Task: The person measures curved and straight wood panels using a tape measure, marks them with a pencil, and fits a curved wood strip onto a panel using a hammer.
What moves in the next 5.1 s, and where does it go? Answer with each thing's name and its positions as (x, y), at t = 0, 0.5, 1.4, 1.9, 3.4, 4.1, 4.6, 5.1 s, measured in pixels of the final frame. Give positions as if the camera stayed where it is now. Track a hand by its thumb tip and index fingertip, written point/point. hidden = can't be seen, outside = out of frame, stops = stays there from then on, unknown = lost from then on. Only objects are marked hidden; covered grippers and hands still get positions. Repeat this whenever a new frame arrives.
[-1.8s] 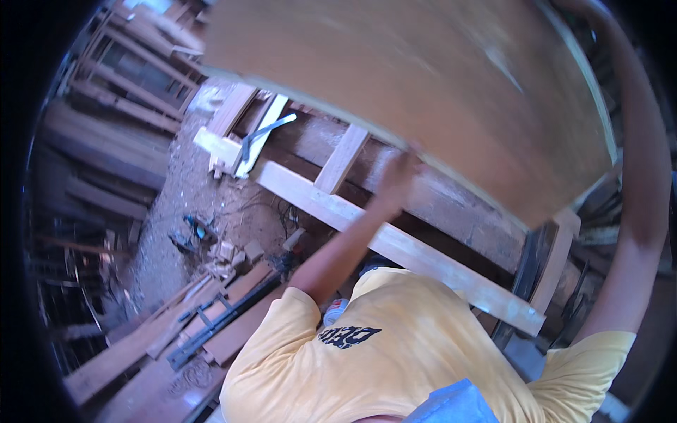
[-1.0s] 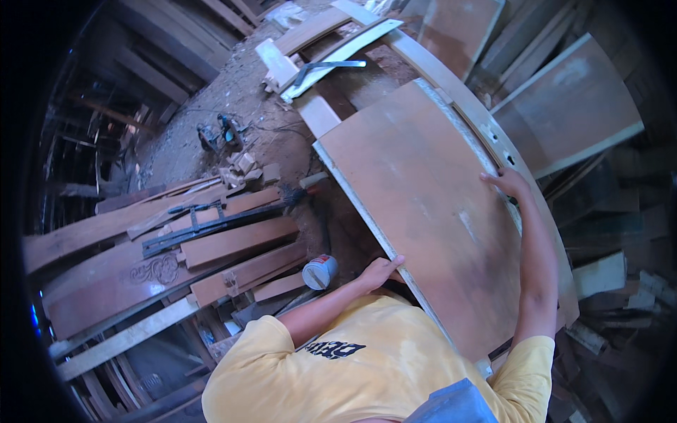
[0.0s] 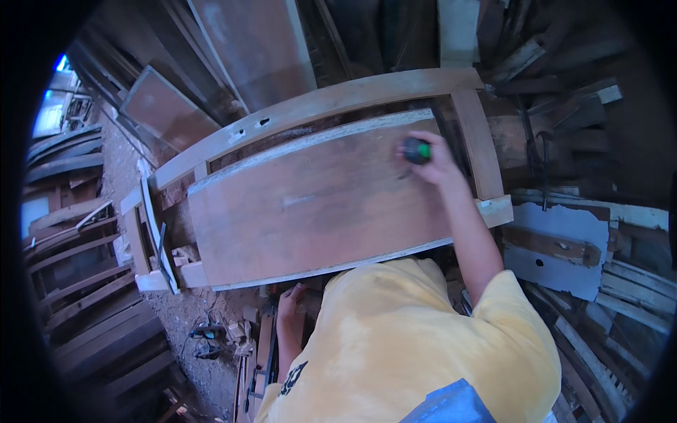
green and black tape measure: (416, 151) (509, 151) hidden hidden hidden (488, 131) stops
small white-faced wood panels: (154, 227) (154, 227) (154, 227) (155, 242) (478, 160) (489, 422) (429, 356) (412, 345)
metal try square: (162, 243) (162, 243) (162, 243) (167, 252) (330, 153) (499, 308) (452, 293) (429, 322)
left hand: (300, 286)/(306, 287) (313, 296)/(310, 298) (296, 314)/(295, 316) (179, 269)/(164, 270) (354, 179)/(392, 173) (506, 337)/(509, 336) (475, 313)/(469, 305) (433, 338)/(428, 328)
right hand: (410, 131)/(406, 136) (500, 146)/(512, 137) (508, 134)/(513, 131) (466, 147)/(471, 138) (545, 254)/(532, 226) (470, 418)/(468, 416) (416, 357)/(411, 356) (395, 358)/(396, 359)

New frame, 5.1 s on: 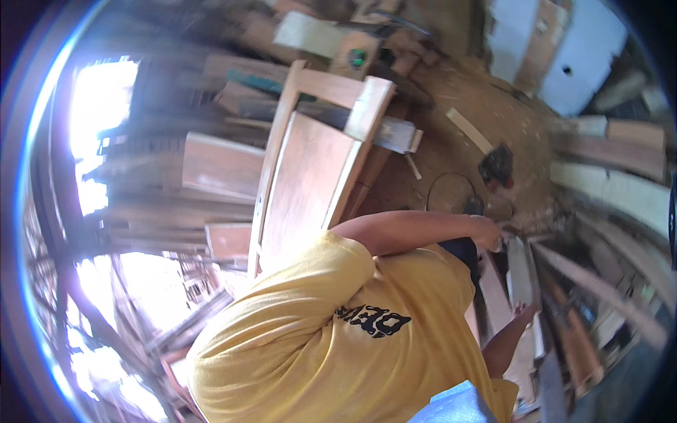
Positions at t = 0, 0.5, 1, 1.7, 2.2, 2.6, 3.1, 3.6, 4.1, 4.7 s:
large brown wood panel with pale edges: (304, 190) (304, 190) (306, 217) (317, 145) (595, 109) (659, 146) (578, 146) hidden hidden hidden
wooden door frame: (286, 169) (286, 169) (286, 169) (286, 169) (286, 169) (286, 169) (286, 169) (286, 169) (286, 169) (296, 248)
left hand: (495, 248)/(488, 241) (353, 215)/(360, 222) (292, 280)/(290, 284) (242, 247)/(249, 246) (393, 42)/(402, 55) (513, 71)/(501, 72) (384, 219)/(378, 212) (386, 283)/(385, 290) (348, 302)/(350, 304) (268, 272)/(268, 274)
right hand: (523, 302)/(529, 303) (531, 181)/(535, 181) (353, 109)/(360, 95) (371, 54)/(400, 57) unknown

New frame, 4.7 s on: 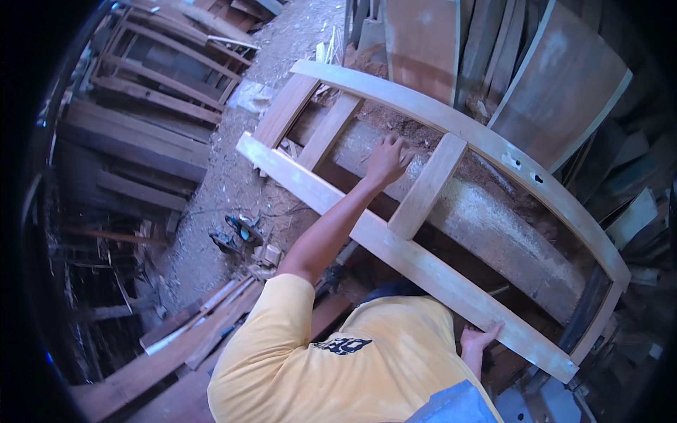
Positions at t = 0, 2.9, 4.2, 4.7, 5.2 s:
wooden door frame: (455, 211) (432, 4) outside stops
short flat wood plank: (319, 301) (319, 301) (334, 134) (336, 112) (321, 107)
left hand: (413, 155)/(404, 146) (349, 8)/(357, 13) (356, 122)/(346, 108) (355, 122)/(345, 106) (348, 112)/(338, 97)

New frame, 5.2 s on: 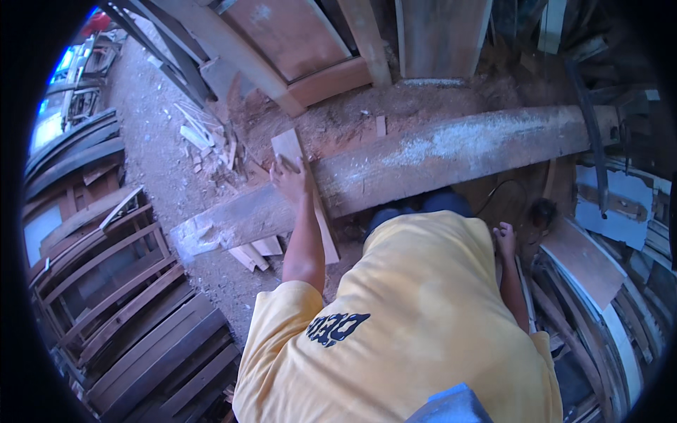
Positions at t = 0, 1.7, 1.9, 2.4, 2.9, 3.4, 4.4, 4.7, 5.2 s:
large brown wood panel with pale edges: (582, 262) (582, 262) (582, 262) (582, 262) (582, 262) (582, 262) (597, 280) (591, 275) (591, 268)
short flat wood plank: (305, 196) (300, 181) (392, 110) (531, 28) (529, 24) hidden hidden hidden hidden
long dark wood beam: (592, 132) (592, 132) (592, 132) (595, 137) (614, 73) (527, 33) hidden hidden hidden
left hand: (300, 158)/(275, 156) (279, 234)/(276, 239) (359, 115)/(324, 124) (531, 17)/(519, 4) (502, 69)/(497, 55) (468, 117)/(458, 102) (540, 166)/(545, 155) (547, 197)/(552, 187) (495, 232)/(492, 216)
right hand: (495, 229)/(501, 224) (592, 205)/(580, 209) (597, 196)/(581, 198) (632, 193)/(626, 189) unknown

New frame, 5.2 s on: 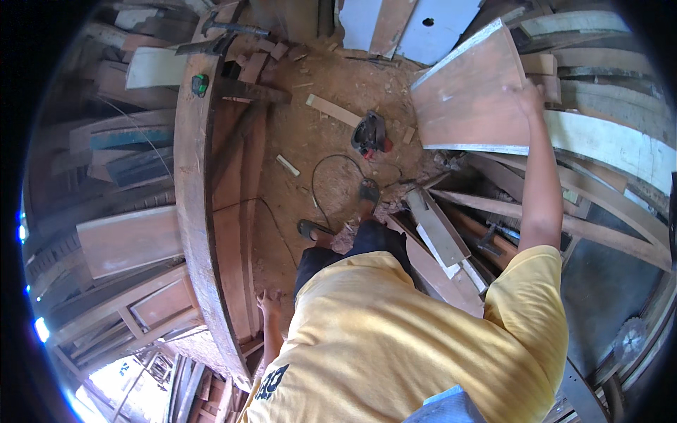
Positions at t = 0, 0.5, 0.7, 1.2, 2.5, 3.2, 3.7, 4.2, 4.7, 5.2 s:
large brown wood panel with pale edges: (473, 95) (458, 123) (458, 125) (353, 249) (222, 276) (229, 278) stops
green and black tape measure: (200, 84) (200, 84) (200, 84) (200, 84) (200, 84) hidden hidden (176, 281) (158, 305) (127, 277)
left hand: (279, 291)/(268, 285) (288, 282)/(280, 278) (296, 279)/(289, 275) (300, 196)/(289, 173) (179, 280)/(188, 288) (213, 273)/(200, 274) (254, 335)/(250, 343) (172, 311)/(174, 306) (158, 320)/(158, 317) (153, 327)/(154, 326)
right hand: (509, 89)/(526, 82) (486, 137)/(501, 131) (488, 125)/(498, 116) (459, 400)/(525, 399) (192, 217)/(200, 206) (228, 71)/(241, 53) (184, 100)/(192, 87) (174, 302)/(165, 297) (155, 318)/(152, 318) (129, 290)/(126, 285)

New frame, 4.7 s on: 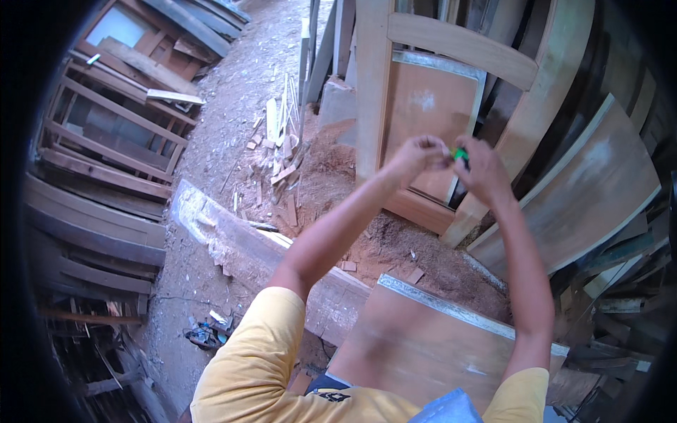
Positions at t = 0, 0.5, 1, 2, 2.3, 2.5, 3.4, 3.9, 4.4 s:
green and black tape measure: (460, 158) (540, 125) (546, 123) (541, 123) (470, 248) (443, 364) (522, 400) (533, 382) (566, 341)
left hand: (445, 148)/(447, 148) (387, 61)/(383, 61) (382, 59)/(380, 57) (373, 62)/(375, 60) (371, 129)/(377, 122) (410, 264)/(414, 252) (517, 405)/(512, 401) (523, 398)/(519, 391) (554, 350)/(553, 342)
right hand: (462, 159)/(463, 144) (531, 119)/(535, 113) (534, 119)/(543, 118) (533, 127)/(536, 123) (465, 239)/(463, 237) (417, 326)/(414, 328) (502, 419)/(499, 417) stops

